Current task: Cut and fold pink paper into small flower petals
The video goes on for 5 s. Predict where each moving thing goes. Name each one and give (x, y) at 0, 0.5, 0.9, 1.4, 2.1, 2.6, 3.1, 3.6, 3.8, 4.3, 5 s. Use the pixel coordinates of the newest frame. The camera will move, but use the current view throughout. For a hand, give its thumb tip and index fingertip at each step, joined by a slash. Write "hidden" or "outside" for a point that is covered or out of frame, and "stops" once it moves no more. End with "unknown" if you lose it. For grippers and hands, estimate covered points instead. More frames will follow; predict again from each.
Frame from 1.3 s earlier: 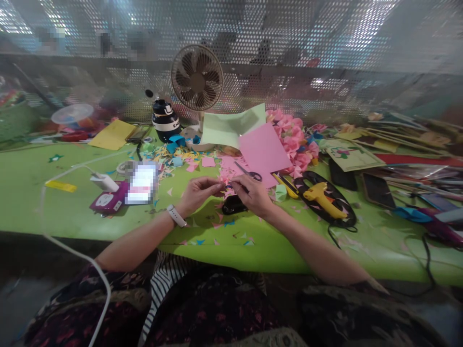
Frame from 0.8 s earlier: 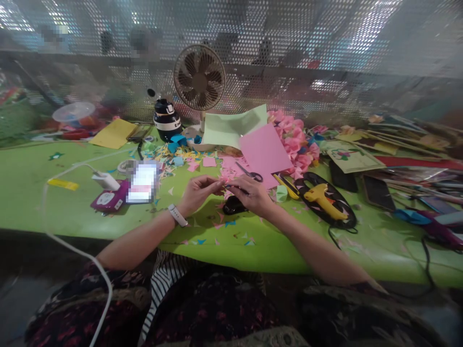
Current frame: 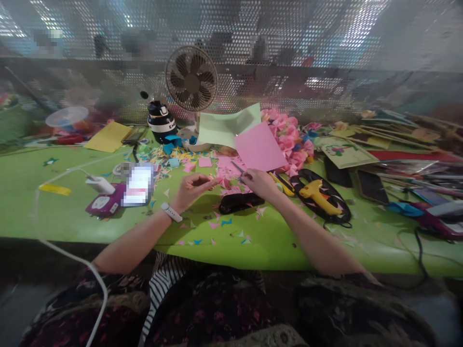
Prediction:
pink paper flower: (219, 180) (220, 188) (221, 191) (224, 183) (211, 181) (205, 184) (211, 185) (216, 183) stops
yellow hot glue gun: (317, 195) (317, 195) (317, 195) (317, 195) (317, 195) (317, 195) (317, 195) (317, 195) (317, 195) (315, 192) (342, 181)
blue pen: (236, 178) (232, 191) (232, 193) (240, 184) (240, 179) (231, 180) (229, 182) (234, 182) (235, 181) (246, 190) (246, 190)
left hand: (217, 185)/(213, 184) (220, 196)/(219, 195) (220, 198)/(221, 197) (218, 187)/(219, 183) (205, 182)/(208, 182) (198, 185)/(202, 183) (206, 188)/(209, 183) (216, 189)/(216, 188) (218, 189)/(216, 189) (215, 188)/(210, 188) (214, 188)/(210, 186)
right hand: (243, 177)/(243, 180) (225, 192)/(219, 190) (224, 194)/(219, 191) (231, 183)/(228, 184) (234, 179)/(230, 180) (227, 182)/(225, 185) (221, 185)/(222, 186) (224, 185)/(226, 187) (225, 184)/(227, 186) (312, 202)/(319, 198) (334, 191)/(342, 186)

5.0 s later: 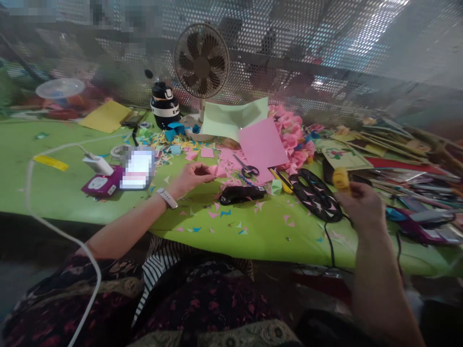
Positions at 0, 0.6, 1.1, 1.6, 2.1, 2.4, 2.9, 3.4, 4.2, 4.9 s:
pink paper flower: (218, 172) (212, 165) (213, 167) (213, 167) (213, 166) (212, 166) (213, 168) (215, 166) (213, 165) (208, 156)
yellow hot glue gun: (341, 181) (241, 173) (238, 175) (238, 175) (238, 175) (237, 176) (238, 175) (251, 170) (305, 186) (307, 189)
left hand: (216, 178)/(212, 176) (212, 171)/(206, 171) (214, 174)/(207, 173) (213, 174)/(208, 173) (215, 174)/(209, 173) (214, 173)/(208, 173) (215, 175)/(208, 174) (214, 174)/(208, 174) (213, 172)/(206, 171) (208, 162)/(204, 165)
right hand: (332, 191)/(339, 187) (228, 181)/(230, 183) (225, 183)/(228, 185) (226, 184)/(228, 184) (227, 185)/(230, 189) (226, 185)/(229, 188) (227, 184)/(230, 188) (236, 180)/(237, 179) (305, 196)/(312, 192) (225, 176)/(225, 176)

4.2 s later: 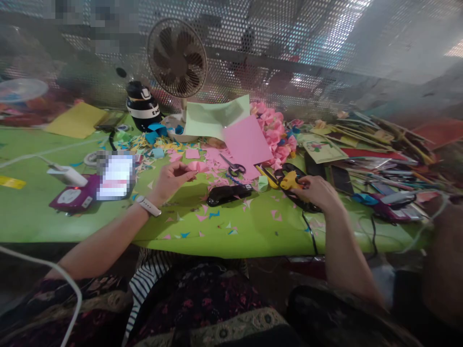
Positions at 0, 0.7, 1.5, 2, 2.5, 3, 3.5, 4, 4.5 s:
pink paper flower: (198, 167) (192, 158) stops
left hand: (198, 174)/(191, 173) (192, 164)/(189, 167) (195, 170)/(192, 166) (196, 171)/(192, 166) (197, 172)/(192, 165) (197, 173)/(192, 166) (194, 170)/(186, 163) stops
right hand: (291, 189)/(296, 186) (212, 177)/(212, 177) (199, 171)/(200, 173) (200, 171)/(199, 172) (202, 170)/(196, 167) (200, 170)/(199, 172) (203, 168)/(203, 170) (201, 169)/(201, 171) (198, 170)/(196, 171)

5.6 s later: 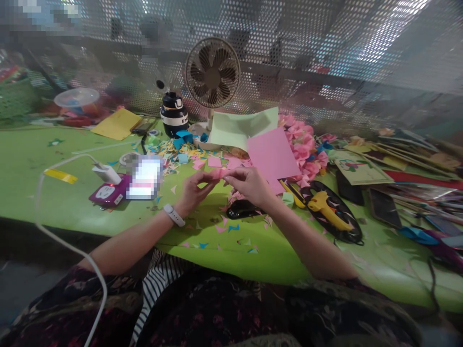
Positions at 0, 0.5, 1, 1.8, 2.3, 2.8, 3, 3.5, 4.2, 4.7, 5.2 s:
right hand: (224, 178)/(223, 182) (227, 179)/(224, 184) (227, 179)/(223, 184) (227, 181)/(225, 188) (227, 181)/(224, 187) (226, 181)/(224, 186) (224, 181)/(223, 185) (227, 180)/(228, 174) stops

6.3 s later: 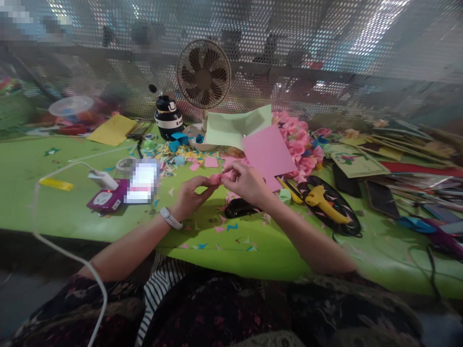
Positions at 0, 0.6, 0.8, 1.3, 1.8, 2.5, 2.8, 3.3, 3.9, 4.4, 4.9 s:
left hand: (218, 186)/(214, 186) (213, 181)/(208, 181) (214, 181)/(208, 182) (214, 181)/(209, 182) (212, 183)/(213, 173) (213, 184)/(215, 180) (212, 183)/(213, 179) (206, 174)/(203, 167) (209, 177)/(208, 178) (211, 179)/(211, 175) (213, 179)/(212, 183)
right hand: (224, 179)/(224, 175) (225, 171)/(226, 168) (230, 164)/(229, 160) (221, 176)/(224, 176) (220, 178)/(223, 182) (222, 183)/(222, 184) (222, 182)/(222, 185) (223, 178)/(222, 179) (226, 178)/(219, 178) (225, 178)/(221, 182) (225, 180)/(220, 183)

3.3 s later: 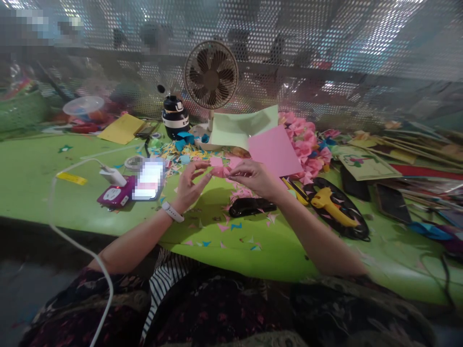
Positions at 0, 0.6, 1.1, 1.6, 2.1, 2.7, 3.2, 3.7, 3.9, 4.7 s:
pink paper flower: (221, 172) (219, 174) (221, 173) (221, 176) (217, 169) (216, 167) (217, 180) (215, 187) stops
left hand: (212, 173)/(209, 166) (215, 176)/(213, 177) (217, 178)/(216, 174) (219, 178)/(217, 182) (214, 175)/(213, 177) (213, 172)/(210, 177) (209, 169)/(210, 165) (217, 184)/(221, 182) (216, 186)/(220, 184) (214, 181)/(215, 183)
right hand: (228, 177)/(227, 179) (231, 177)/(225, 178) (231, 178)/(226, 181) (230, 180)/(225, 183) (238, 163)/(246, 177) (228, 167)/(233, 174) (223, 173)/(232, 183) (221, 177)/(232, 186) (220, 179)/(232, 187) (220, 182)/(231, 189)

